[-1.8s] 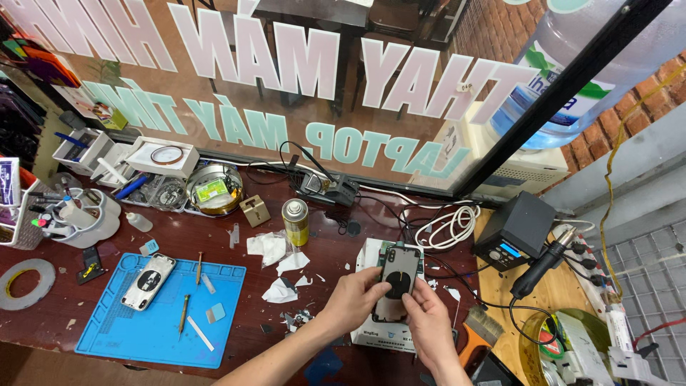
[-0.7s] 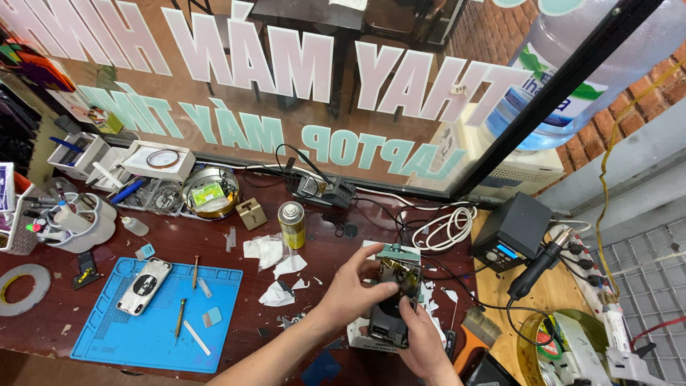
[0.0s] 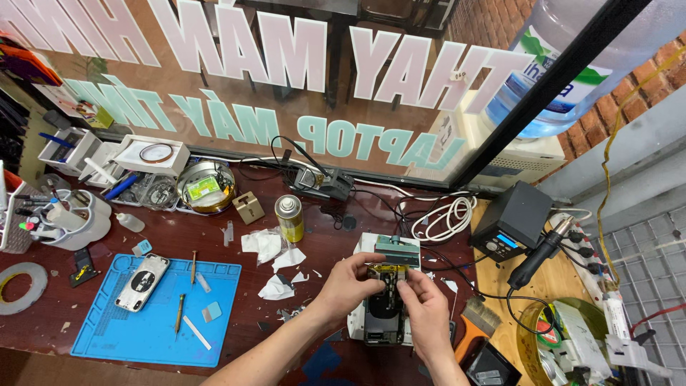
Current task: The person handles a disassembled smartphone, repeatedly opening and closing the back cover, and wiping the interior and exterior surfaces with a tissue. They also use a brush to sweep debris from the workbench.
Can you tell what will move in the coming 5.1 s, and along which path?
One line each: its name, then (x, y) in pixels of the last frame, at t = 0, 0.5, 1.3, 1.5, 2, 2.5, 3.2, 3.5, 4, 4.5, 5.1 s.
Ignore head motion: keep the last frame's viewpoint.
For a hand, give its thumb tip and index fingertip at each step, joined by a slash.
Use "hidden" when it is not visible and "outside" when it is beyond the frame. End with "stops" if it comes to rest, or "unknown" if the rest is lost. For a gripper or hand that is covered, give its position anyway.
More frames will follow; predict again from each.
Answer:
disassembled dark smartphone: (384, 305) (379, 305) (379, 304) (379, 304) (379, 305) (374, 301) (373, 297) (372, 297) (370, 296) (360, 294) (316, 296)
left hand: (381, 285)/(385, 260) (390, 280)/(387, 264) (384, 282)/(382, 265) (384, 283)/(381, 263) (382, 281)/(380, 259) (377, 277)/(375, 256) (377, 274)/(376, 254) (374, 273)/(374, 253) (372, 269)/(371, 248) (361, 266)/(358, 245) (309, 279)/(299, 256)
right hand: (401, 283)/(399, 269) (398, 285)/(392, 275) (396, 280)/(391, 273) (394, 282)/(390, 273) (394, 280)/(389, 272) (387, 277)/(382, 270) (387, 276)/(383, 268) (383, 276)/(379, 268) (381, 275)/(375, 267) (370, 271)/(365, 261) (325, 281)/(319, 276)

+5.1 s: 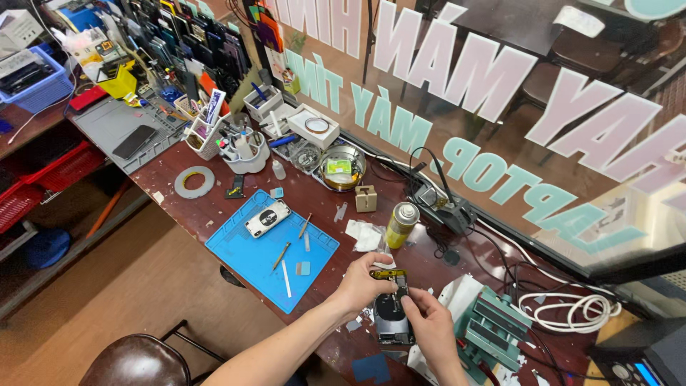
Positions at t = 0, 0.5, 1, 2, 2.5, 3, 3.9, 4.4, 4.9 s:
disassembled dark smartphone: (391, 308) (346, 278) (316, 250) (298, 231) (307, 230) (311, 230) (325, 237) (321, 239) (322, 242)
left hand: (394, 290)/(392, 264) (351, 257)/(351, 240) (319, 235)/(326, 218) (295, 212)/(303, 211) (307, 218)/(313, 212) (310, 218)/(315, 212) (325, 225)/(330, 214) stops
right hand: (405, 299)/(400, 291) (358, 271)/(357, 268) (329, 251)/(329, 245) (313, 232)/(317, 224) (323, 233)/(328, 226) (326, 235)/(331, 227) (342, 242)/(346, 231) (338, 243)/(342, 232) (339, 246)/(342, 235)

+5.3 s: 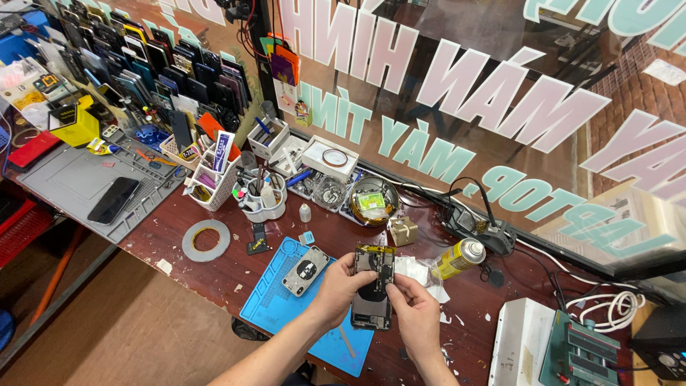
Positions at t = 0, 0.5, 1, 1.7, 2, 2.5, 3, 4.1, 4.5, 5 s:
disassembled dark smartphone: (372, 287) (395, 294) (392, 291) (384, 276) (386, 273) (384, 273) (367, 272) (358, 290) (364, 282) (363, 268)
crumpled white tissue: (419, 321) (419, 321) (419, 321) (419, 321) (419, 321) (419, 321) (419, 321) (458, 292) (469, 247) (482, 253)
left hand: (373, 274)/(376, 261) (392, 294)/(394, 275) (385, 273)/(380, 251) (368, 242)/(377, 249) (363, 243)/(383, 261) (363, 249)/(381, 269) (349, 244)/(362, 259) (341, 264)/(350, 276) (348, 253)/(355, 267) (349, 237)/(361, 256)
right hand: (390, 287)/(388, 274) (392, 289)/(387, 282) (394, 286)/(385, 278) (404, 283)/(402, 273) (397, 294)/(399, 278) (396, 293)/(400, 280) (442, 276)/(443, 267) (461, 279)/(463, 270) (469, 249)/(471, 246) (477, 250)/(479, 248)

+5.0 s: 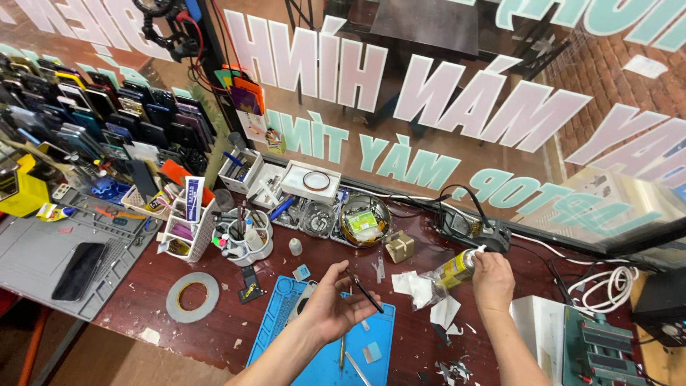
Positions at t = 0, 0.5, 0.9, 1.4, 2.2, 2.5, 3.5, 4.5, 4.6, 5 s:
disassembled dark smartphone: (364, 293) (363, 276) (359, 272) (369, 272) (374, 284) (368, 278) (362, 266) (372, 275) (374, 276) (379, 276)
crumpled white tissue: (478, 253) (456, 246) (372, 274) (399, 286) (418, 288) (409, 289) (382, 282) (406, 315) stops
left hand: (345, 263)/(360, 279) (344, 255)/(368, 269) (345, 252)/(353, 268) (352, 252)/(374, 265) (351, 256)/(363, 268) (350, 254)/(336, 240) (373, 267)/(344, 236) (383, 278)/(355, 244) (382, 275)/(367, 243) (393, 292)/(376, 252)
right hand: (473, 251)/(475, 249) (462, 250)/(463, 243) (383, 285)/(384, 274) (407, 298)/(410, 290) (426, 285)/(424, 277) (421, 288)/(417, 276) (387, 293)/(391, 285) (401, 314)/(406, 302) (399, 316)/(405, 304) (409, 315)/(410, 301)

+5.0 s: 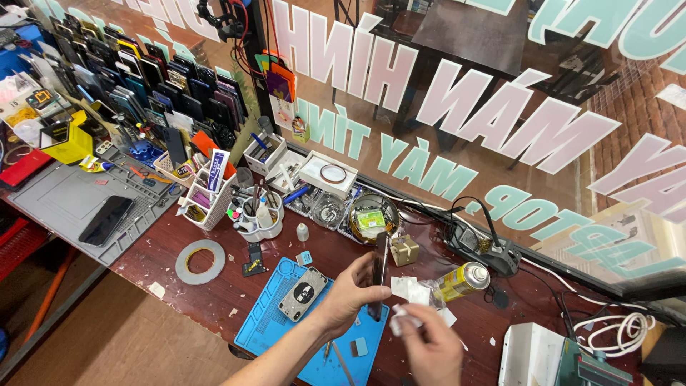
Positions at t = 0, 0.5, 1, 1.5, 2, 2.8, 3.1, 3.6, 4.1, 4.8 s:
disassembled dark smartphone: (378, 274) (385, 296) (380, 299) (380, 289) (377, 295) (379, 293) (381, 301) (384, 283) (383, 281) (373, 283)
crumpled white tissue: (400, 321) (393, 286) (393, 283) (381, 290) (394, 279) (381, 288) (405, 283) (400, 289) (409, 292) (460, 267)
left hand: (389, 292)/(380, 251) (388, 312)/(399, 282) (383, 312)/(395, 286) (380, 306)/(392, 280) (379, 307)/(392, 281) (384, 305)/(394, 275) (383, 317)/(395, 274) (384, 315)/(389, 258) (380, 306)/(387, 252) (378, 314)/(389, 266)
right hand: (402, 318)/(405, 305) (404, 296)/(396, 280) (403, 294)/(394, 282) (392, 299)/(384, 285) (400, 288)/(395, 274) (391, 293)/(385, 282) (411, 282)/(412, 267) (395, 302)/(394, 291) (416, 295)/(413, 286) (471, 263)/(473, 257)

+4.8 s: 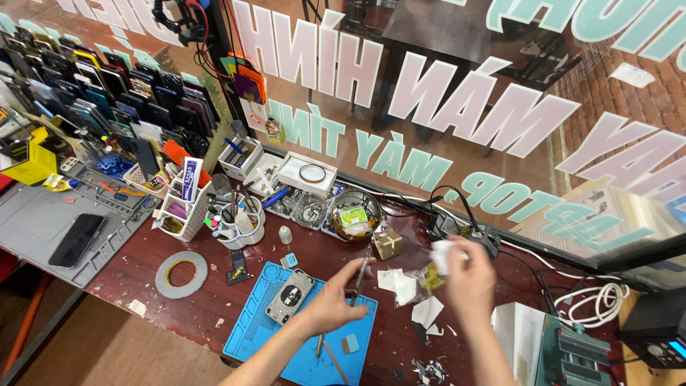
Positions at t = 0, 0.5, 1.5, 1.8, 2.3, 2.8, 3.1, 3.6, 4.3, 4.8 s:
crumpled white tissue: (443, 255) (461, 260) (402, 275) (376, 284) (374, 279) (416, 251) (402, 271) (362, 285) (417, 256) (405, 265)
left hand: (366, 309)/(373, 260) (362, 304)/(373, 265) (367, 306)/(381, 270) (366, 308)/(382, 272) (366, 305)/(381, 268) (366, 305)/(385, 269) (367, 306)/(382, 265) (364, 299)/(379, 264) (361, 307)/(375, 269) (364, 306)/(382, 270)
right hand: (452, 250)/(454, 244) (466, 257)/(466, 248) (414, 276)/(413, 263) (377, 290)/(378, 281) (379, 278)/(380, 274) (425, 251)/(423, 247) (404, 269)/(405, 260) (371, 282)/(372, 275) (420, 254)/(424, 239) (412, 268)/(409, 253)

